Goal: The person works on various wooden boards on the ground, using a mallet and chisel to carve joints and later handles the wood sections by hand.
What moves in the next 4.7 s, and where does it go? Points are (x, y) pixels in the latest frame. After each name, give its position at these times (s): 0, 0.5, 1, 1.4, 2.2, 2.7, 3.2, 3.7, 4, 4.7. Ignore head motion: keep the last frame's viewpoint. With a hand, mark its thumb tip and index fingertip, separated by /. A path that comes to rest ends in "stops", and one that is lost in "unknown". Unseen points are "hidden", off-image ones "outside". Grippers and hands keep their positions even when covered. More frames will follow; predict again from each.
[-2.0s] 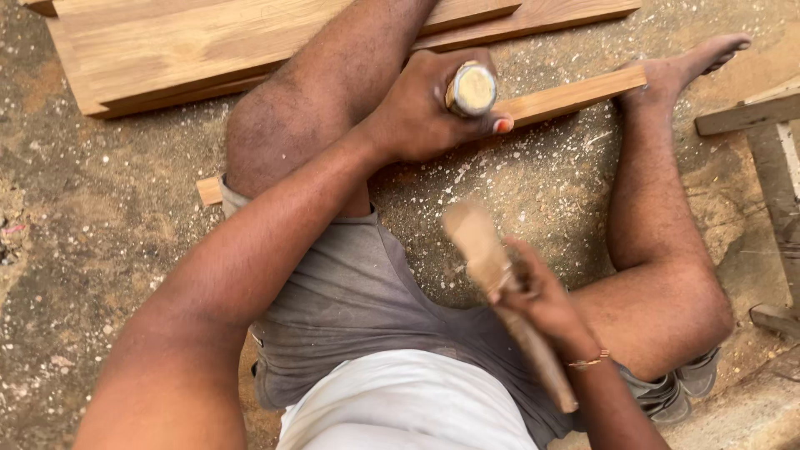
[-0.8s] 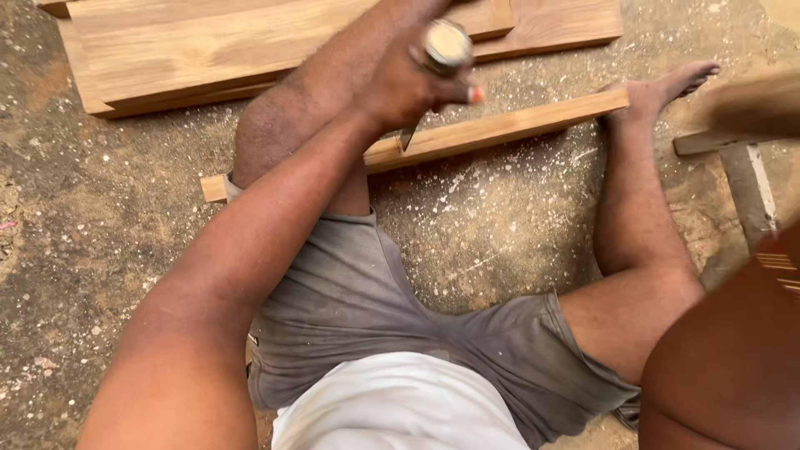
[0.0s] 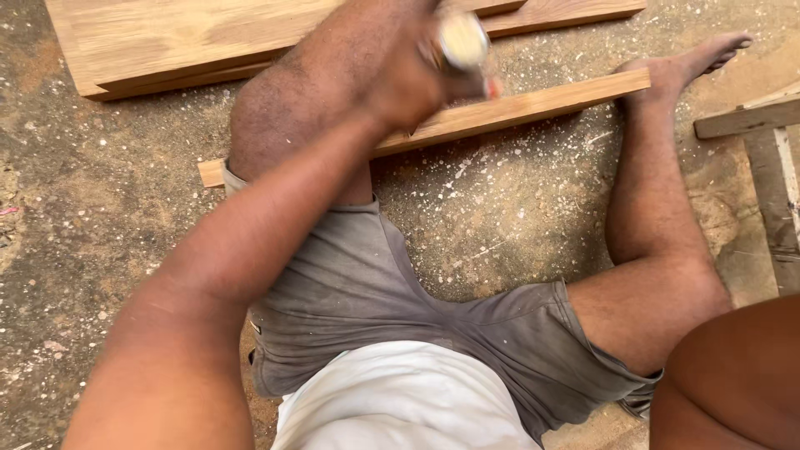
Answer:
chisel with metal-ringed wooden handle: (450, 60) (474, 87) (482, 100) (474, 89) (475, 108) (446, 48) (473, 51) (481, 92) (472, 67) (442, 106)
wooden club mallet: (614, 119) (678, 151) (741, 182) (560, 104) (553, 108) (635, 117) (748, 131) (553, 92) outside (534, 87)
left hand: (506, 94)/(490, 67) (505, 129)/(487, 101) (511, 126)/(501, 94) (498, 129)/(490, 111) (503, 119)/(501, 55) (492, 70)/(474, 52) (514, 110)/(527, 44) (507, 118)/(519, 80) (522, 56)/(517, 38) (479, 90)/(480, 45)
right hand: (725, 27)/(761, 44) (684, 26)/(766, 19) (685, 41)/(764, 24) (601, 149)/(661, 58) (614, 171)/(683, 73) (799, 47)/(770, 56) (659, 169)/(764, 115) (606, 171)/(653, 114) (746, 158)/outside (592, 168)/(610, 115)

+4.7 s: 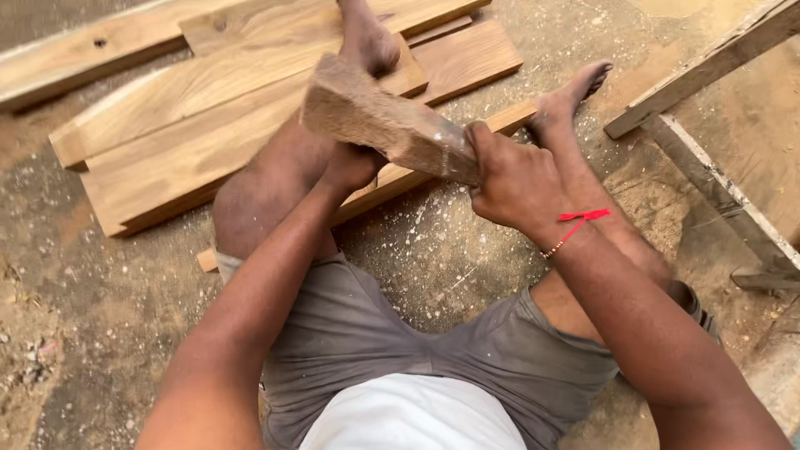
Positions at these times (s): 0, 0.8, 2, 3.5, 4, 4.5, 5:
chisel with metal-ringed wooden handle: (376, 169) (352, 163) (378, 132) (382, 130) (397, 124) (373, 108) (389, 125)
wooden club mallet: (419, 135) (373, 120) (663, 24) (531, 88) (707, 40) (544, 98) (462, 111)
left hand: (399, 150)/(389, 121) (353, 126)/(344, 121) (416, 144)/(400, 137) (409, 140)/(391, 118) (429, 135)/(415, 123) (413, 109)/(397, 88) (418, 129)/(404, 117)
right hand: (483, 177)/(477, 138) (443, 162)/(437, 120) (640, 13)/outside (528, 123)/(544, 66) (686, 53)/outside (531, 153)/(562, 95) (530, 155)/(538, 92)

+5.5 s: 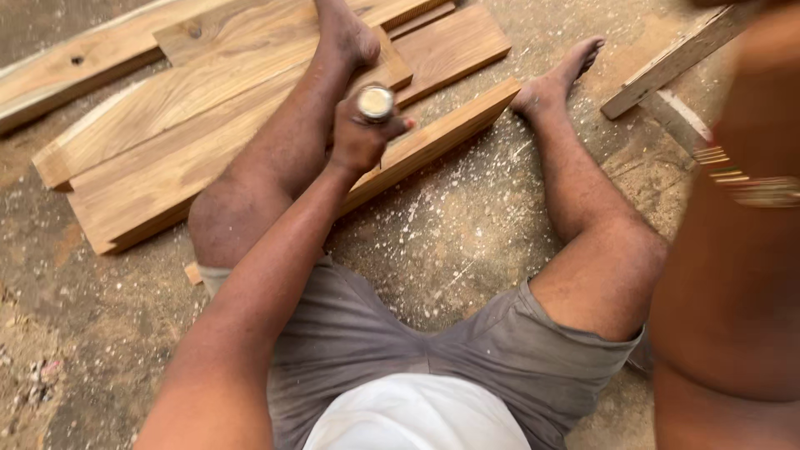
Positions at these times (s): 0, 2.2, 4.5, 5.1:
chisel with metal-ringed wooden handle: (376, 115) (381, 86) (388, 226) (388, 226)
left hand: (414, 119)/(395, 114) (417, 94)/(402, 83) outside outside

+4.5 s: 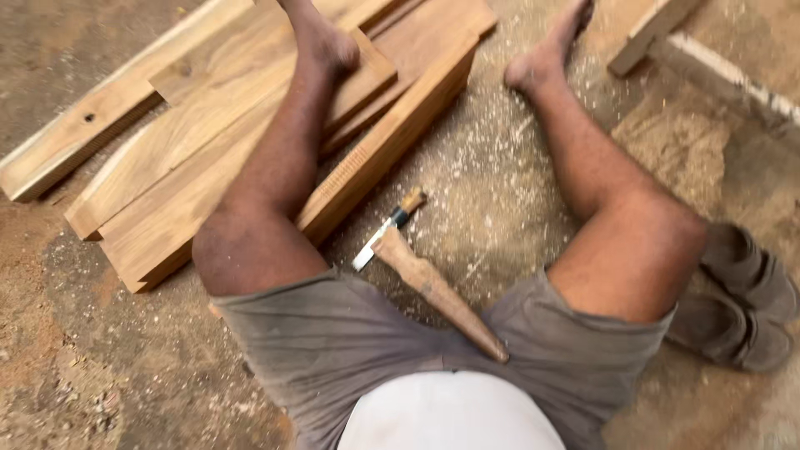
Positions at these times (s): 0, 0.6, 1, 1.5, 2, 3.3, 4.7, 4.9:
chisel with metal-ringed wooden handle: (389, 230) (389, 230) (389, 230) (389, 230) (389, 230) (406, 202) (398, 216) (401, 209)
left hand: outside outside outside outside (328, 10)/outside (404, 216)/(397, 201) (401, 222)/(394, 212) (399, 217)/(393, 201)
right hand: outside/(586, 9) outside/(589, 11) outside/(584, 23) outside/(594, 3) outside/(584, 12) (442, 250)/(429, 220) unknown

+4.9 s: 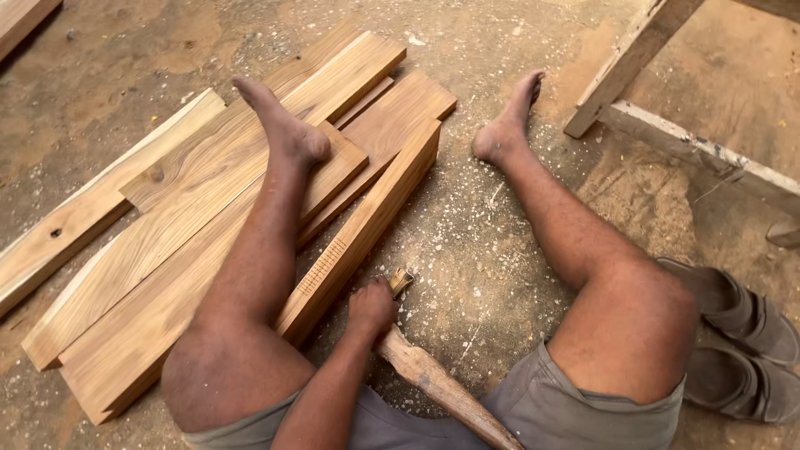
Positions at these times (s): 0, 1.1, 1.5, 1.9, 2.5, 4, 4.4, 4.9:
chisel with metal-ringed wooden handle: (390, 292) (318, 196) (313, 210) (319, 214) (313, 219) (336, 191) (324, 190) (329, 186)
wooden club mallet: (448, 390) (421, 367) (431, 383) (431, 383) (431, 383) (414, 383) (493, 260) (367, 102)
left hand: (390, 302)/(381, 285) (371, 192)/(351, 188) (366, 203)/(346, 191) (366, 209)/(346, 202) (360, 215)/(335, 213) (379, 182)/(362, 183) (373, 184)/(355, 187) (372, 183)/(356, 179)
right hand: (514, 77)/(542, 72) (530, 70)/(527, 96) (535, 83)/(536, 96) (534, 80)/(538, 100) (535, 83)/(538, 102) (499, 160)/(513, 149) (505, 309)/(510, 237) (477, 152)/(434, 114)

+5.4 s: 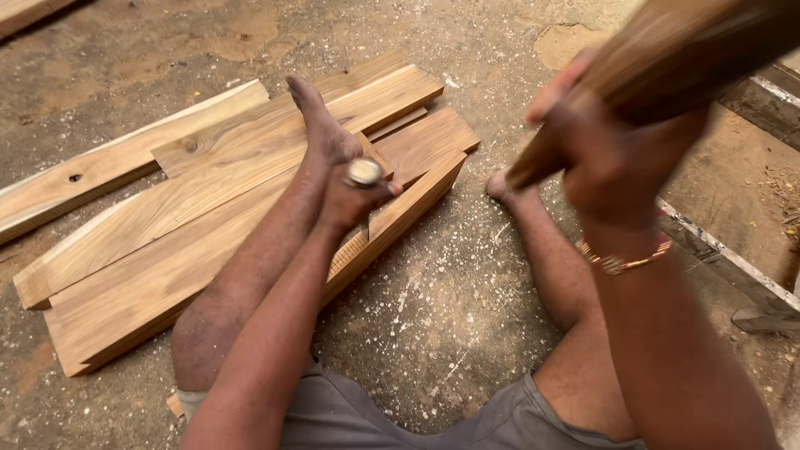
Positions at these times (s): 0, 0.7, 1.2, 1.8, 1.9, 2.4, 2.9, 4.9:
chisel with metal-ringed wooden handle: (364, 188) (381, 194) (371, 192) (376, 182) (372, 184) (371, 183) (369, 182) (363, 189)
wooden club mallet: (650, 69) (533, 104) (426, 172) (563, 118) (425, 168) (461, 362) (452, 361) (447, 364)
left hand: (399, 172)/(382, 159) (407, 189)/(390, 175) (395, 193)/(383, 176) (404, 185)/(389, 183) (401, 190)/(388, 184) (400, 192)/(386, 185) (401, 190)/(389, 186) (397, 194)/(381, 185)
right hand: (551, 124)/(621, 54) (509, 181)/(531, 125) (493, 217)/(489, 167) (490, 179)/(499, 131) (490, 207)/(492, 159) (463, 396)/(462, 365) (455, 402)/(461, 365) (569, 124)/(564, 142)

